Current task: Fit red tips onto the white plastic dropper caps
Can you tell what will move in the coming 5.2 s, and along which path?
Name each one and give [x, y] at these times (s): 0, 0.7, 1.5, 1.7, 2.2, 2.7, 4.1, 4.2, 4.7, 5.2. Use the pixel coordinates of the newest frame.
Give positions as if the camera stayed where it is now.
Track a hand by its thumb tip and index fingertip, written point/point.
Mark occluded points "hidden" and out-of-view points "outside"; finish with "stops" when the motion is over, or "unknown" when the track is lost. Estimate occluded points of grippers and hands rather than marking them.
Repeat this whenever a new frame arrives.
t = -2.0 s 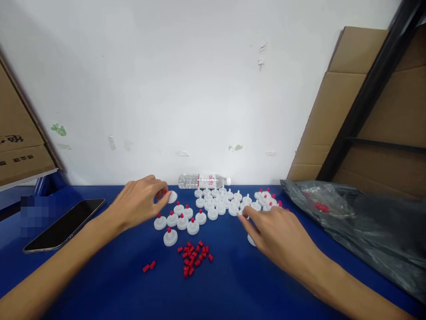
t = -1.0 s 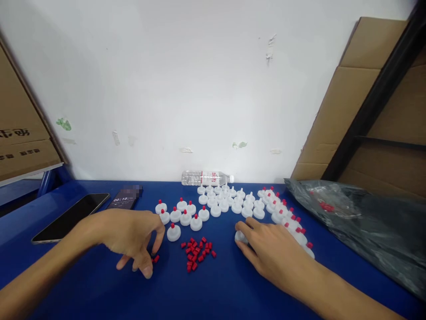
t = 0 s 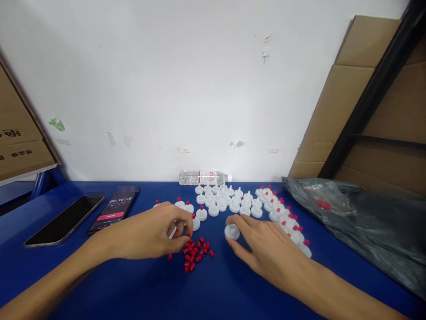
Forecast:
white dropper cap: [232, 232] [227, 235] [228, 236] [230, 228] [228, 232] [224, 236] stops
white dropper cap: [245, 211] [245, 211] [245, 211] hidden hidden hidden [236, 214] [231, 216] [226, 231] [226, 238]
small red tip: [189, 236] [213, 231] [216, 231] [218, 228] [226, 229] stops
small red tip: [170, 257] [170, 257] [170, 257] [170, 257] hidden hidden [208, 224] [208, 222] [212, 229] [217, 237]
left hand: [187, 240]/[187, 244] [215, 233]/[216, 233] [216, 232]/[217, 240] [201, 223]/[196, 236] [166, 258]/[145, 263] [160, 260]/[154, 266] [206, 228]/[213, 217] [205, 228]/[213, 221] [213, 241]/[222, 233] [210, 238]/[224, 235]
right hand: [233, 237]/[231, 229] [225, 246]/[218, 225] [226, 247]/[218, 227] [230, 232]/[223, 227] [229, 233]/[227, 236] [238, 212]/[232, 205] [237, 220]/[235, 211] [234, 223]/[229, 211] [226, 238]/[223, 224] [227, 254]/[227, 234]

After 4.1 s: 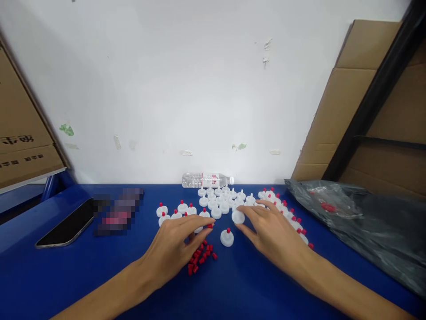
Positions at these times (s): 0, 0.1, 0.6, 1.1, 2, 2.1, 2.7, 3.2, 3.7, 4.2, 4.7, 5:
white dropper cap: [238, 216] [233, 218] [229, 233] [229, 240] [244, 217] [240, 222] [241, 230] stops
white dropper cap: [258, 214] [258, 214] [258, 214] [258, 214] hidden hidden [258, 208] [258, 204] [247, 212] [230, 229] [230, 233] [227, 238]
small red tip: [210, 226] [211, 224] [215, 231] [219, 239] [238, 217] [240, 217] [243, 222] stops
small red tip: hidden hidden hidden hidden hidden hidden hidden hidden hidden [215, 224] [215, 229] [215, 234]
small red tip: hidden hidden hidden hidden hidden hidden hidden [216, 249] [228, 261] [221, 303] stops
left hand: [209, 230]/[216, 219] [208, 230]/[215, 223] [216, 243]/[225, 235] [213, 240]/[226, 237] [189, 226]/[198, 229] [193, 227]/[198, 236] [207, 243]/[207, 249] [207, 242]/[205, 247] [207, 224]/[216, 223] [213, 224]/[219, 221] [214, 230]/[219, 239] [215, 236]/[212, 254]
right hand: [239, 222]/[237, 214] [236, 225]/[232, 213] [229, 240]/[226, 226] [230, 256]/[230, 236] [240, 219]/[239, 218] [241, 221]/[241, 221] [256, 213]/[259, 219] [261, 200]/[259, 204] [240, 215]/[244, 207] [235, 239]/[225, 223] [241, 240]/[231, 242] [246, 245]/[229, 253]

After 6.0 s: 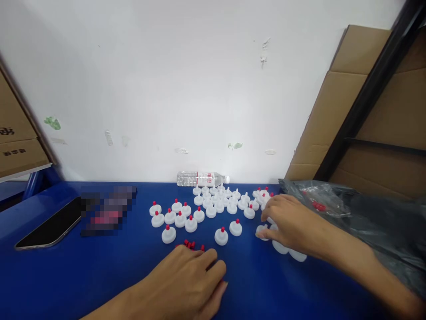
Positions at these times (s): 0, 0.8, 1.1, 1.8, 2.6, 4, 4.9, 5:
white dropper cap: [262, 232] [229, 226] [228, 229] [223, 237] [254, 232] stops
white dropper cap: [254, 204] [254, 204] [254, 204] [254, 204] [255, 206] [227, 236] [222, 240] [223, 241]
small red tip: hidden hidden [210, 229] [212, 233] [256, 225] stops
small red tip: hidden hidden hidden hidden hidden [207, 231] [213, 243] [219, 236]
left hand: [218, 284]/[213, 289] [204, 229]/[222, 222] [207, 231]/[221, 224] [211, 236]/[215, 246] [207, 258]/[210, 263] [208, 236]/[215, 227] [214, 247]/[212, 265] [215, 248]/[212, 267]
right hand: [259, 233]/[263, 222] [231, 237]/[223, 222] [228, 239]/[220, 220] [229, 251]/[215, 228] [250, 210]/[254, 211] [227, 248]/[219, 233] [233, 259]/[221, 252] [237, 259]/[222, 254]

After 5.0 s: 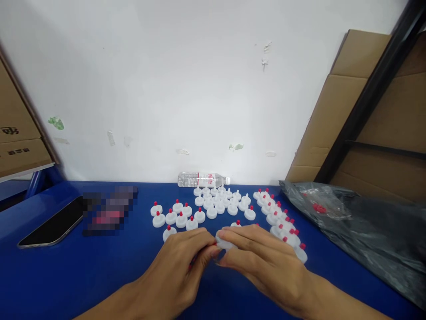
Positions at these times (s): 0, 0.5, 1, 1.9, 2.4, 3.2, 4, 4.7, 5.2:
white dropper cap: [224, 242] [245, 206] [263, 200] hidden hidden hidden hidden hidden hidden
white dropper cap: [246, 200] [246, 200] [246, 200] [248, 201] [240, 209] [227, 234] [224, 240] [254, 200] [250, 196]
small red tip: [220, 237] [241, 212] [255, 197] hidden hidden hidden hidden hidden hidden
small red tip: hidden hidden hidden hidden [202, 237] [210, 231] [211, 237] [244, 191] hidden
left hand: [216, 249]/[213, 268] [210, 247]/[212, 242] [203, 254]/[204, 255] [203, 247]/[212, 252] [202, 239]/[211, 243] [211, 231]/[215, 233] [209, 239]/[214, 248] [208, 247]/[218, 246] [207, 249]/[215, 254]
right hand: [238, 260]/[222, 255] [244, 210]/[237, 206] [255, 198]/[255, 200] [250, 199]/[243, 198] [240, 216]/[233, 206] [230, 244]/[220, 227] [231, 256]/[227, 252] [251, 205]/[241, 201] [255, 193]/[249, 195]

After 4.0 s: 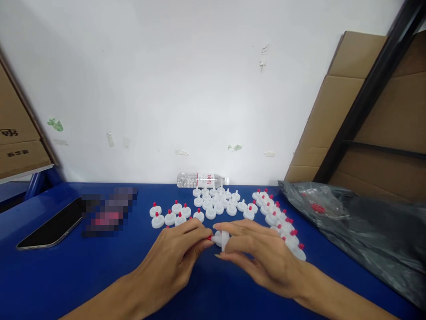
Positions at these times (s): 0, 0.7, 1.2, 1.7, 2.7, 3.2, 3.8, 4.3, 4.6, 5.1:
white dropper cap: [222, 239] [252, 200] [249, 196] [248, 197] stops
white dropper cap: [242, 206] [242, 206] [242, 206] [242, 206] [226, 234] [223, 236] [221, 241] [239, 214] [242, 201] [242, 204]
small red tip: [210, 237] [243, 191] hidden hidden [247, 193] stops
small red tip: hidden hidden hidden hidden hidden [210, 233] [221, 220] [228, 210] [242, 192] [243, 196]
left hand: [208, 239]/[213, 248] [207, 248]/[217, 246] [206, 249]/[214, 254] [206, 250]/[211, 256] [205, 233]/[218, 229] [207, 235]/[218, 229] [207, 240]/[203, 260] [200, 232]/[207, 234] [197, 238]/[201, 245] [195, 253]/[195, 259]
right hand: [229, 256]/[225, 252] [250, 205]/[239, 201] [254, 193]/[248, 195] [250, 197]/[241, 200] [231, 242]/[216, 225] [230, 246]/[220, 232] [226, 256]/[222, 245] [238, 226]/[224, 220] [246, 203]/[237, 201] [243, 208]/[236, 202]

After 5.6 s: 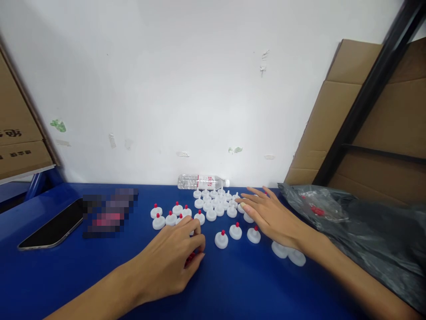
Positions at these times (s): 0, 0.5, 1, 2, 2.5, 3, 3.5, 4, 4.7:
white dropper cap: [232, 212] [234, 215] [241, 211] [223, 238] [221, 241] [236, 218] [233, 214] stops
white dropper cap: hidden hidden hidden [234, 204] [234, 204] [233, 202] [233, 201] [233, 200] [237, 189]
small red tip: hidden hidden [209, 237] [212, 235] [211, 239] [219, 227] [226, 217] [233, 207] [233, 207]
left hand: [197, 252]/[199, 258] [200, 250]/[202, 256] [204, 237]/[209, 240] [210, 239]/[217, 236] [210, 243]/[206, 260] [199, 244]/[204, 244] [195, 240]/[193, 248] [193, 242]/[189, 253] [192, 247]/[195, 250]
right hand: [244, 210]/[234, 202] [241, 215]/[229, 212] [239, 220]/[236, 212] [229, 253]/[215, 229] [233, 251]/[228, 262] [236, 221]/[228, 214] [240, 213]/[235, 216] [231, 201]/[239, 216] [237, 187]/[245, 202]

